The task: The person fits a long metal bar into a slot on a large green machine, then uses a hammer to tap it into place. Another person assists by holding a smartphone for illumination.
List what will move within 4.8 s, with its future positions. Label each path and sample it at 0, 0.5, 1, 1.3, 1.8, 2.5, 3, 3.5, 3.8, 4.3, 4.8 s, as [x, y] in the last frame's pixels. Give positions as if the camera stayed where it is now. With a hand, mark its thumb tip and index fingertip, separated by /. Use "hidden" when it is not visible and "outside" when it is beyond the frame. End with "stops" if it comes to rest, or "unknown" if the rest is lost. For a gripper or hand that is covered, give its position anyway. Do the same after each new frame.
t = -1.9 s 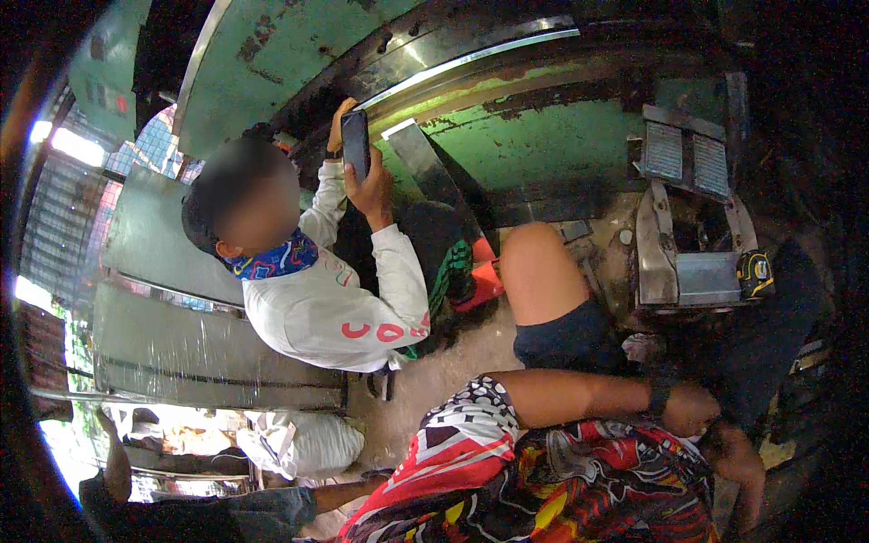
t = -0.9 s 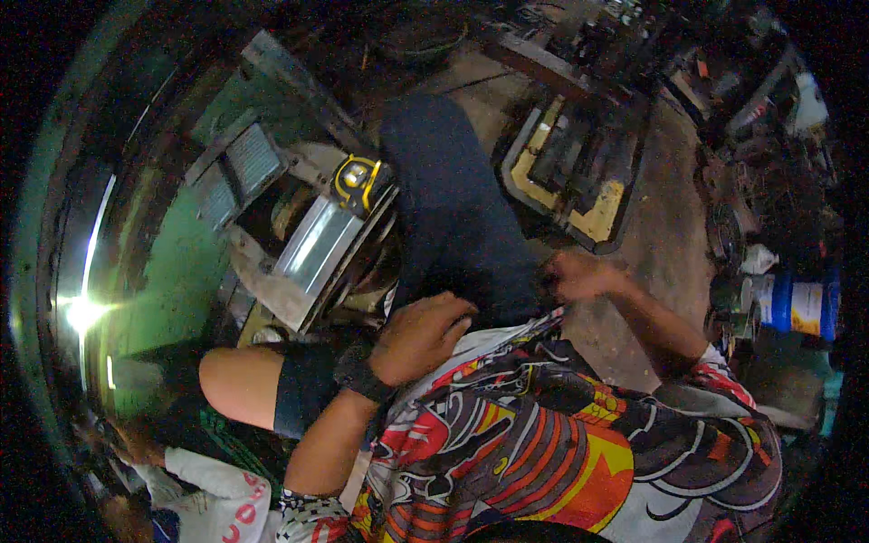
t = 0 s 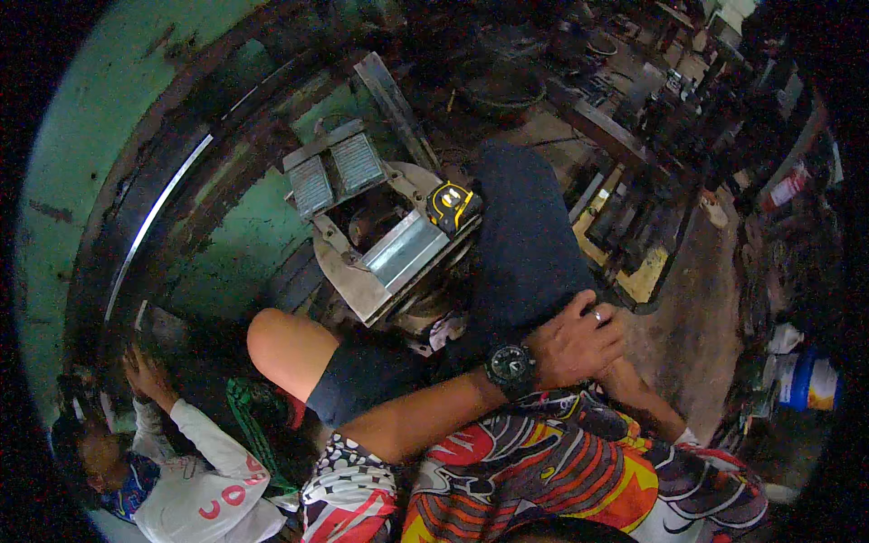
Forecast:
left hand: [599, 356]/[613, 343] [495, 318]/[485, 301] [478, 319]/[463, 314] [481, 332]/[468, 322] [503, 355]/[502, 331] [509, 331]/[506, 305] [513, 346]/[511, 312] [511, 341]/[505, 315] [499, 348]/[494, 323] [254, 250]/[265, 237] [163, 215]/[176, 210]
right hand: [548, 353]/[549, 350] [480, 344]/[483, 340] [493, 342]/[496, 338] [500, 342]/[503, 340] [508, 332]/[512, 330] [503, 298]/[508, 297] [514, 302]/[518, 302] [532, 306]/[535, 307] [610, 296]/[611, 295] [361, 215]/[332, 205] [380, 225]/[343, 217]

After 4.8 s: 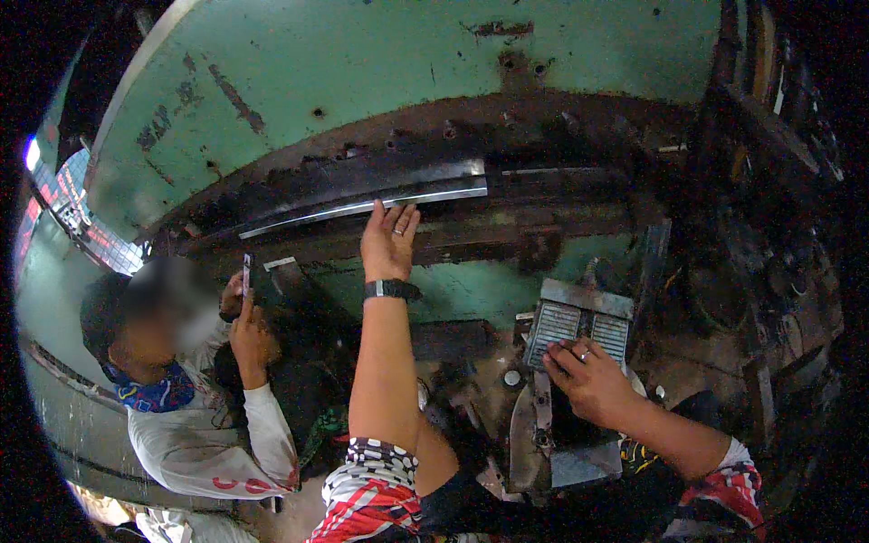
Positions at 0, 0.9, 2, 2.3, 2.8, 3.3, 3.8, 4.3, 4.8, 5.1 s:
long shiny bent sheet-metal bar: [361, 206] [371, 204] [368, 201] [371, 203] [384, 220] [409, 223] [397, 220] [386, 235] [392, 226] [390, 227]
left hand: [375, 202]/[388, 202] [399, 202]/[399, 206] [401, 197]/[398, 199] [400, 200]/[397, 199] [420, 228]/[401, 227] [437, 227]/[433, 224] [482, 228]/[469, 220] [433, 215]/[457, 209] [420, 222]/[416, 230] [404, 222]/[398, 224]
right hand: [571, 393]/[550, 363] [573, 398]/[559, 364] [580, 382]/[560, 358] [582, 385]/[560, 360] [564, 386]/[553, 358] [562, 284]/[576, 205] [576, 277]/[586, 205] [572, 266]/[574, 236] [536, 200]/[545, 210] [527, 191]/[532, 196]

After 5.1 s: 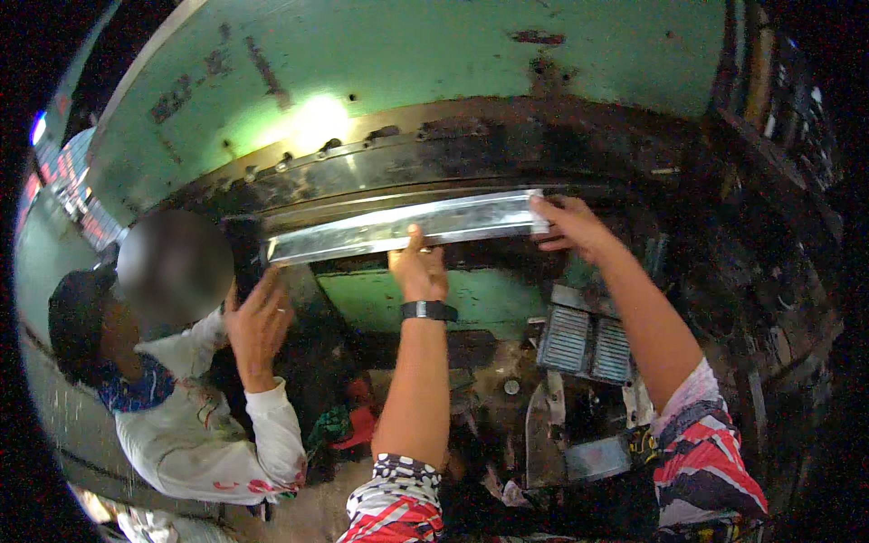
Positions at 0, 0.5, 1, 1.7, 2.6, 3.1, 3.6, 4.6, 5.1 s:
long shiny bent sheet-metal bar: [405, 228] [396, 226] [396, 219] [376, 217] [372, 213] [384, 211] stops
left hand: [414, 226]/[408, 229] [411, 228]/[393, 224] [428, 211]/[436, 216] [445, 212]/[445, 222] [438, 213]/[435, 221] [445, 204]/[446, 218] [446, 205]/[445, 217] [444, 200]/[444, 218] [443, 199]/[451, 217]
right hand: [534, 199]/[535, 206] [525, 226]/[519, 231] [528, 211]/[523, 217] [576, 249]/[567, 233] [613, 392]/[623, 368] [625, 401]/[630, 389] stops

